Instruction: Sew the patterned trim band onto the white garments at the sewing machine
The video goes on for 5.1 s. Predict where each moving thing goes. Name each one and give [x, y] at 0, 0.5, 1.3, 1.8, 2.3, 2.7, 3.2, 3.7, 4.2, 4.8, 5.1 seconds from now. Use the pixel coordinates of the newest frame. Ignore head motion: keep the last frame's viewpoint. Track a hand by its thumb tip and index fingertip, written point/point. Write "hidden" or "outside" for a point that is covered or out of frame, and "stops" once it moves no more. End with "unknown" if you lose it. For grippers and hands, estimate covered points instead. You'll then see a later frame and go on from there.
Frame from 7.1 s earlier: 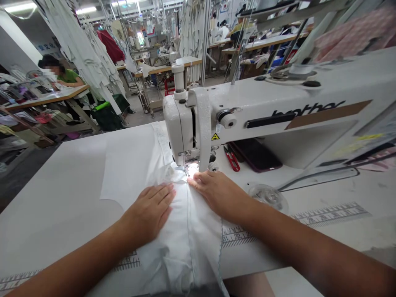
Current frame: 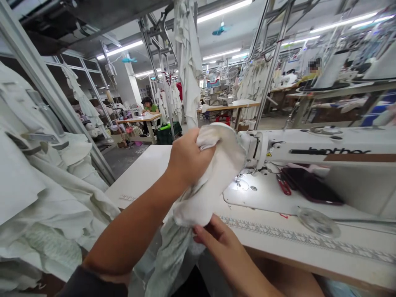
white garment with patterned trim: [201, 194] [199, 199] [200, 231] [196, 237] [189, 224] [187, 216] [190, 214] [190, 213] [193, 226] [200, 230] [202, 226]
left hand: [212, 144]/[210, 142] [183, 175]/[180, 148] [217, 211]/[207, 201] [196, 192]/[199, 194] [199, 183]/[202, 172] [202, 213]/[204, 213] [199, 229]/[206, 232] [208, 237]/[200, 228] [228, 222]/[223, 224] [206, 204]/[214, 207] [211, 213]/[207, 195]
right hand: [202, 218]/[193, 211] [230, 167]/[224, 177] [228, 201]/[224, 209] [231, 236]/[219, 233] [211, 207]/[204, 207] [208, 207]/[203, 208] [203, 220]/[202, 224] [210, 238]/[215, 243] [227, 226]/[227, 231] [239, 220]/[230, 210] [224, 194]/[216, 194]

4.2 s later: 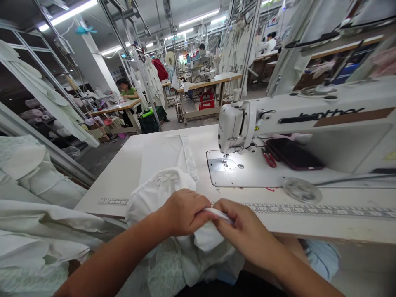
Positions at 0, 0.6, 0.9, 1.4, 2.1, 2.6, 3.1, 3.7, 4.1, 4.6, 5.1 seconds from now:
white garment with patterned trim: [179, 223] [187, 227] [188, 224] [168, 188] [163, 163] [169, 156] [173, 157] [177, 157] [177, 156] stops
left hand: [216, 213]/[211, 213] [192, 196]/[200, 197] [197, 206]/[191, 187] [157, 195]/[161, 197] [181, 178]/[191, 178] [220, 158]/[221, 160] [222, 173]/[222, 174] [223, 173]/[223, 175] [222, 172]/[222, 175] [222, 174]/[222, 175] [224, 169]/[222, 172]
right hand: [216, 215]/[217, 220] [228, 208]/[217, 198] [210, 182]/[201, 184] [205, 134]/[203, 138] [227, 198]/[219, 192] [238, 185]/[233, 173] [233, 178]/[226, 170] [236, 177]/[229, 171] [235, 177]/[229, 171] [236, 176]/[229, 171] [235, 174]/[231, 173]

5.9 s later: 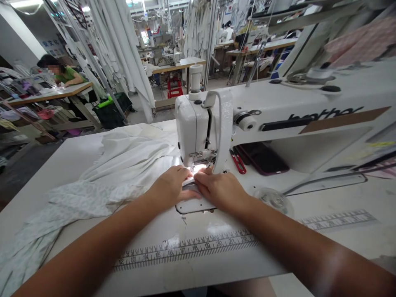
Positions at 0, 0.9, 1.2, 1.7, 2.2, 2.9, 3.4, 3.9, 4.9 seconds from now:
left hand: [197, 186]/[190, 179] [189, 187]/[189, 192] [190, 182]/[186, 188] [192, 177]/[188, 183] [190, 178]/[185, 182] [187, 183]/[188, 187] [184, 180]/[186, 186] [184, 177]/[185, 181] [164, 190]/[175, 183]
right hand: [200, 179]/[201, 184] [215, 179]/[211, 186] [214, 178]/[210, 182] [200, 179]/[198, 180] [198, 181]/[198, 183] [211, 181]/[208, 184] [215, 182]/[205, 181] [203, 180]/[202, 175] [207, 195]/[194, 183]

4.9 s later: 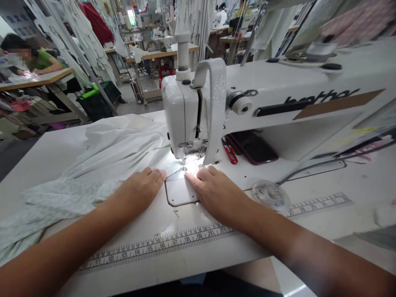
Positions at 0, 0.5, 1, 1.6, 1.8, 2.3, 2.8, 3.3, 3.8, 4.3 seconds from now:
white garment with patterned trim: [111, 169] [118, 169] [112, 183] [112, 179] [111, 177] [110, 191] [120, 207] [115, 234] [114, 247] [118, 238]
left hand: [154, 184]/[167, 176] [174, 180]/[175, 185] [176, 185]/[181, 185] [177, 177]/[178, 179] [179, 171]/[178, 173] [123, 254]/[123, 252] [167, 184]/[167, 167] outside outside/[199, 290] [161, 277]/[158, 273]
right hand: [199, 186]/[185, 175] [190, 187]/[179, 180] [200, 188]/[184, 182] [200, 184]/[185, 178] [199, 180]/[185, 176] [190, 215]/[191, 225] outside outside outside outside

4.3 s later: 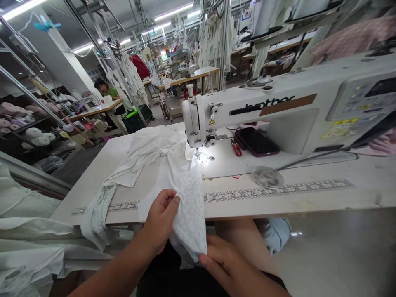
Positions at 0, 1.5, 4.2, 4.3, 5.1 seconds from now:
white garment with patterned trim: [160, 177] [154, 183] [166, 175] [166, 174] [163, 176]
left hand: [180, 195]/[178, 200] [189, 264]/[182, 233] [190, 159]/[185, 160] [189, 157]/[185, 158] [210, 217]/[215, 197]

